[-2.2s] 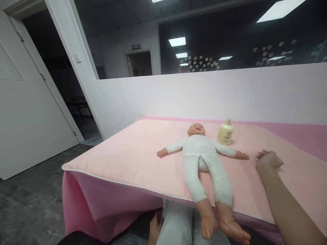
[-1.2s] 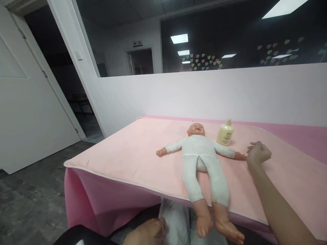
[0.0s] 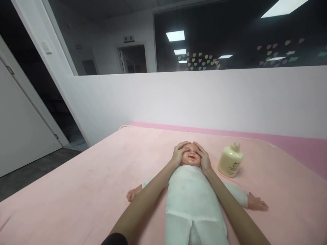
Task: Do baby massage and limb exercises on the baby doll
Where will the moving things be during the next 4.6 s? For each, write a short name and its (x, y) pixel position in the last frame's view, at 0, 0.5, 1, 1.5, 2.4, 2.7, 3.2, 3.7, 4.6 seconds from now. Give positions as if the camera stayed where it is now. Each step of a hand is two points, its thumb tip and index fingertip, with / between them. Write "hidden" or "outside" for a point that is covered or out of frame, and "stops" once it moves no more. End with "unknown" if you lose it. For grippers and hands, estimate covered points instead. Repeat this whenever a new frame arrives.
left hand: (189, 148)/(191, 143) (188, 146)/(190, 144) (192, 149)/(191, 144) (191, 148)/(191, 145) (190, 149)/(191, 144) (185, 149)/(190, 145) (188, 148)/(190, 144) (191, 149)/(190, 144) (191, 164)/(189, 143)
right hand: (197, 148)/(194, 143) (196, 148)/(195, 143) (196, 150)/(195, 144) (197, 149)/(196, 144) (196, 150)/(196, 144) (199, 151)/(198, 145) (197, 150)/(197, 145) (196, 150)/(196, 145) (193, 162)/(200, 145)

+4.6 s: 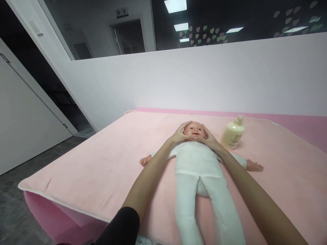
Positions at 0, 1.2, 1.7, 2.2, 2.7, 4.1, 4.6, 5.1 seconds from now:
left hand: (195, 138)/(193, 121) (192, 137)/(190, 121) (193, 138)/(190, 120) (195, 139)/(189, 120) (194, 137)/(190, 121) (223, 124)/(230, 130) (233, 114)/(245, 122) (236, 122)/(239, 127)
right hand: (196, 137)/(203, 124) (201, 133)/(201, 124) (199, 136)/(202, 124) (199, 134)/(202, 123) (202, 131)/(202, 125) (254, 109)/(252, 107) (239, 114)/(237, 115) (238, 115)/(235, 115)

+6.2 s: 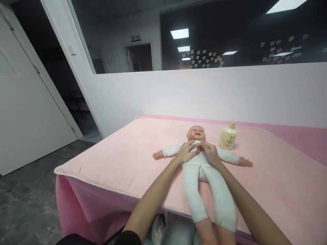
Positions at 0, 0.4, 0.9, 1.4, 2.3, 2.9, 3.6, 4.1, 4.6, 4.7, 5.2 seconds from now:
left hand: (200, 151)/(200, 144) (189, 146)/(194, 142) (189, 146)/(194, 143) (201, 155)/(204, 153) (195, 148)/(197, 144) (201, 154)/(206, 155) (205, 157)/(205, 148) (190, 146)/(194, 142) (188, 151)/(196, 146) (191, 153)/(200, 151) (202, 153)/(201, 144)
right hand: (202, 141)/(198, 147) (196, 149)/(195, 153) (197, 149)/(196, 143) (204, 144)/(201, 143) (198, 151)/(195, 152) (204, 146)/(202, 143) (206, 146)/(201, 143) (197, 153)/(194, 152) (203, 146)/(203, 142) (206, 145)/(205, 143) (202, 150)/(196, 145)

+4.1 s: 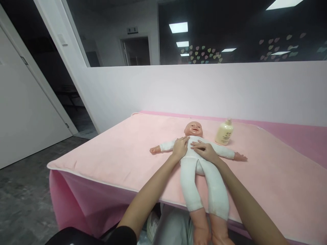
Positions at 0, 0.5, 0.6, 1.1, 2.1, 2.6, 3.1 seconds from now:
left hand: (187, 142)/(191, 137) (184, 146)/(192, 142) (187, 149)/(196, 146) (198, 149)/(197, 140) (158, 135)/(158, 137) (143, 140)/(149, 137) (179, 139)/(168, 128)
right hand: (194, 148)/(190, 148) (199, 141)/(199, 138) (202, 141)/(201, 139) (198, 145)/(192, 141) (236, 148)/(235, 149) (229, 142)/(229, 141) (211, 142)/(220, 131)

